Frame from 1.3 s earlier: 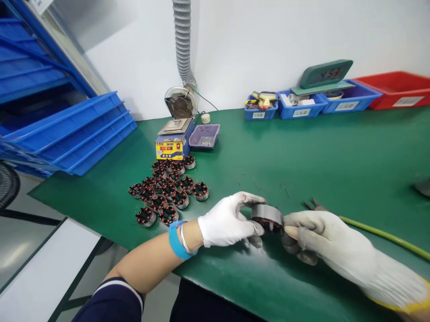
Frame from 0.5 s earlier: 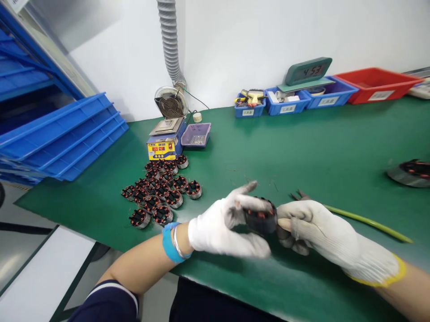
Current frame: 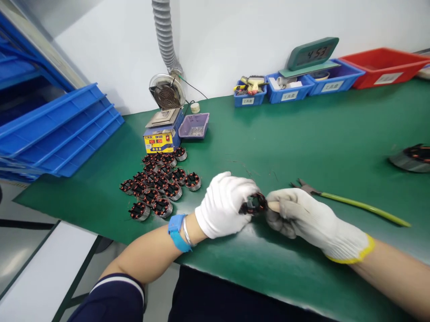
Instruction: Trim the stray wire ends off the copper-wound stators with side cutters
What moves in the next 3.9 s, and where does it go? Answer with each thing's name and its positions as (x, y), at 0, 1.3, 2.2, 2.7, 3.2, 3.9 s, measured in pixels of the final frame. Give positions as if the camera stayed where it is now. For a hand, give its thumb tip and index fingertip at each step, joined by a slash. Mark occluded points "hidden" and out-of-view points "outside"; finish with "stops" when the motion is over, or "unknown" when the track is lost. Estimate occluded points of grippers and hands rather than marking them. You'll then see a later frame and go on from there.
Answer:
copper-wound stator: (253, 204) (228, 192) (226, 189) (229, 190) (230, 191) (228, 197)
green-handled side cutters: (333, 199) (333, 199) (282, 210) (258, 216) (271, 222) hidden
left hand: (257, 209)/(256, 193) (232, 193)/(232, 193) (234, 188)/(235, 191) (235, 187)/(236, 190) (236, 188)/(237, 191) (236, 212)/(228, 182)
right hand: (261, 203)/(277, 220) (281, 221)/(280, 185) unknown

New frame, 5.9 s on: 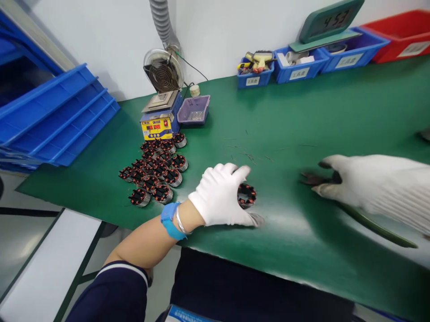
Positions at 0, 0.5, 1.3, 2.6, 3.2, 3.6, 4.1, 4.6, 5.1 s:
copper-wound stator: (245, 195) (259, 201) (255, 193) (254, 195) (259, 197) (253, 194) (249, 190) (249, 193) (250, 195)
left hand: (256, 219)/(244, 169) (285, 234)/(253, 187) (274, 202)/(252, 177) (262, 209)/(253, 163) (265, 213)/(261, 160) (259, 209)/(256, 161) (261, 203)/(253, 165) (259, 203)/(258, 191) (257, 205)/(257, 193)

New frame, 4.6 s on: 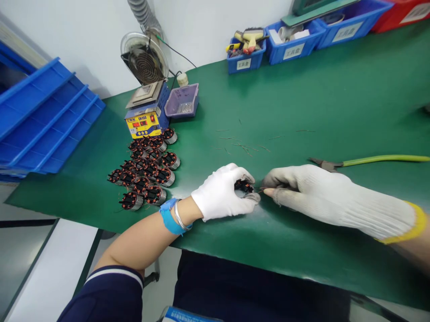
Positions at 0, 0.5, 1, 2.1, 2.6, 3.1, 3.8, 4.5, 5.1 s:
copper-wound stator: (244, 187) (245, 190) (248, 193) (250, 194) (249, 182) (260, 183) (269, 200) (251, 208) (242, 186)
left hand: (254, 197)/(253, 184) (253, 200)/(252, 187) (253, 197)/(251, 192) (255, 202)/(253, 188) (240, 157)/(239, 164) (267, 221)/(247, 198) (286, 245)/(256, 216) (266, 182)/(261, 193) (258, 203)/(245, 164)
right hand: (266, 191)/(267, 192) (259, 186)/(271, 197) (261, 182)/(276, 195) (248, 196)/(265, 200) (262, 179)/(274, 193) (268, 173)/(283, 188) (270, 185)/(284, 199) (270, 199)/(281, 209) (261, 190)/(254, 175)

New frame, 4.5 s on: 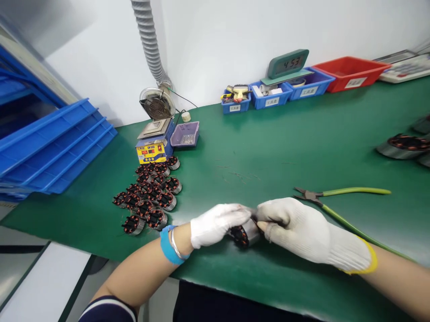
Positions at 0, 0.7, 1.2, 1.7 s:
copper-wound stator: (245, 233) (238, 212) (224, 203) (220, 200)
left hand: (254, 209)/(253, 219) (253, 229)/(239, 191) (232, 209)/(226, 202) (229, 197)/(228, 204)
right hand: (260, 224)/(271, 234) (255, 216)/(247, 201) unknown

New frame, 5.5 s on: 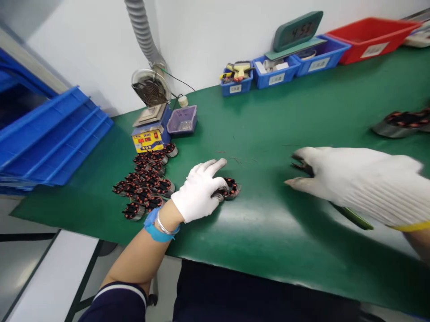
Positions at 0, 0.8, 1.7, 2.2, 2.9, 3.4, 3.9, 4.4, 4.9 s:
copper-wound stator: (229, 189) (237, 194) (232, 199) (235, 193) (239, 197) (239, 196) (237, 196) (238, 196) (242, 202)
left hand: (216, 194)/(223, 188) (255, 206)/(228, 155) (234, 211)/(240, 160) (247, 206)/(228, 156) (250, 212)/(228, 154) (247, 210)/(231, 154) (244, 210)/(235, 159) (250, 203)/(248, 180) (250, 204)/(247, 197)
right hand: (283, 174)/(303, 162) (241, 184)/(239, 184) (249, 195)/(262, 205) (256, 182)/(264, 191) (244, 181)/(251, 185) (257, 181)/(261, 186) unknown

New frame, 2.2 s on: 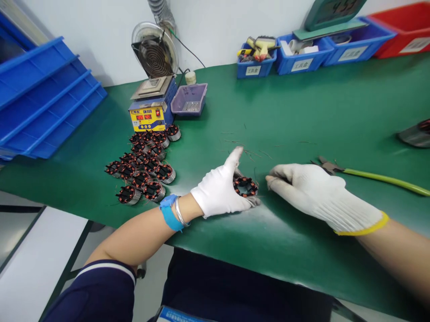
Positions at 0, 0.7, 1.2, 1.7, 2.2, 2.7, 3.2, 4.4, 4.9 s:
copper-wound stator: (245, 187) (250, 192) (249, 191) (246, 190) (247, 191) (250, 197) (250, 195) (267, 180) (260, 181)
left hand: (254, 201)/(239, 145) (257, 207)/(240, 143) (253, 205)/(243, 144) (250, 205)/(246, 150) (259, 199)/(259, 174) (256, 199)/(253, 192) (254, 197)/(252, 193) (269, 212)/(261, 185) (272, 198)/(266, 184)
right hand: (266, 176)/(271, 187) (255, 175)/(260, 179) (266, 176)/(270, 181) unknown

